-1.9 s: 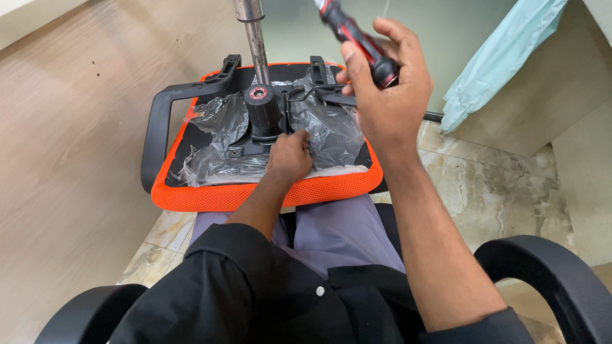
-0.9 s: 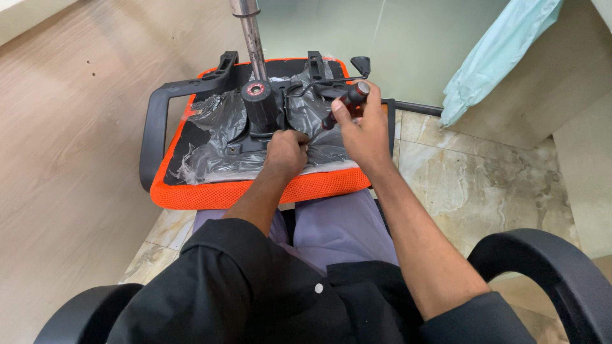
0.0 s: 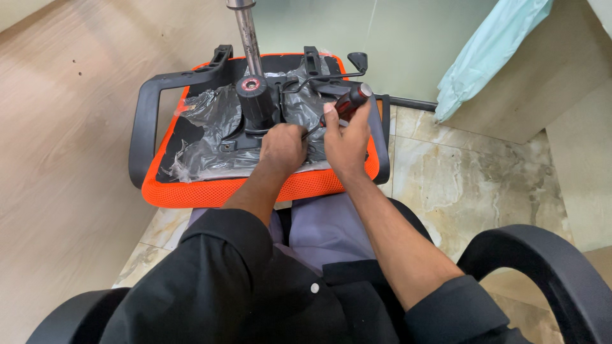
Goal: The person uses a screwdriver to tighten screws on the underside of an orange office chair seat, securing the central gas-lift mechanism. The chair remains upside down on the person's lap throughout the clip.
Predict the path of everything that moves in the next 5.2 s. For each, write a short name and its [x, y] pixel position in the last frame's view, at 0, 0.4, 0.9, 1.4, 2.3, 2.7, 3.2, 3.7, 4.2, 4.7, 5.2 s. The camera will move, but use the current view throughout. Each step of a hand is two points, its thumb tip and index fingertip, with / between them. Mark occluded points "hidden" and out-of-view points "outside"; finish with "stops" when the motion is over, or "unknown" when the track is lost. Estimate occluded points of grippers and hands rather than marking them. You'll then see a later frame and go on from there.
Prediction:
red and black screwdriver: [338, 111] [326, 129] [311, 118] [315, 133] [316, 131] [315, 127] [315, 129] [316, 126] stops
right hand: [329, 106]/[352, 92] [313, 132]/[334, 122] [299, 108]/[326, 98] [318, 122]/[329, 112] [318, 126]/[335, 120] [319, 129]/[328, 120] [313, 133]/[321, 122] [315, 128]/[323, 119] [313, 126]/[319, 116] [315, 118]/[324, 111] [316, 112]/[314, 107]

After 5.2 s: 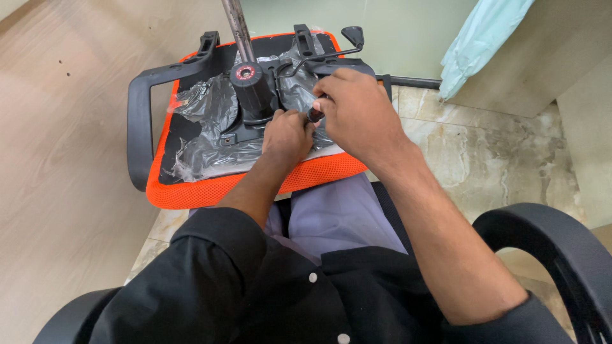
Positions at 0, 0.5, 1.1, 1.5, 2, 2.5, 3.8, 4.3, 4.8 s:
red and black screwdriver: [316, 114] [316, 106] [321, 101] [321, 104] [320, 113] [319, 115] [316, 112] [325, 111] [321, 112]
right hand: [318, 100]/[317, 94] [314, 107]/[314, 85] [322, 104]/[315, 78] [317, 96]/[343, 83] [316, 106]/[337, 96] [320, 110]/[337, 104] [318, 113]/[312, 99] [326, 119]/[327, 94] [319, 116]/[324, 97]

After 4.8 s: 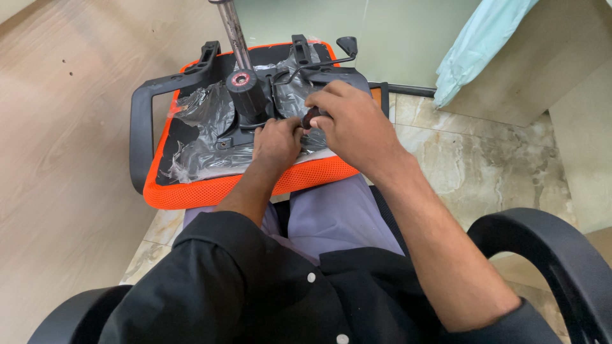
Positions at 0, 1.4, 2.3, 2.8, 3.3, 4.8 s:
red and black screwdriver: [311, 118] [309, 122] [341, 103] [336, 99] [337, 90] [321, 90]
right hand: [309, 122]/[314, 104] [311, 114]/[331, 106] [354, 77]/[361, 85] [336, 72]/[347, 84] [321, 87]/[330, 88] [312, 93]/[321, 68]

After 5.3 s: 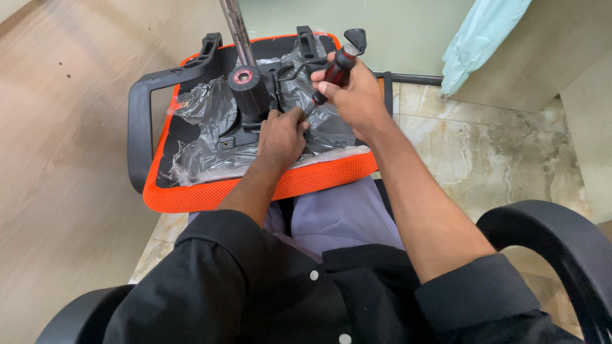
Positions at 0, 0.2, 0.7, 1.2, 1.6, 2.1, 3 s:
right hand: [321, 86]/[329, 60] [316, 90]/[333, 76] [321, 87]/[334, 72] [321, 76]/[341, 60] [326, 78]/[345, 58] [319, 77]/[336, 47] [310, 86]/[321, 53]

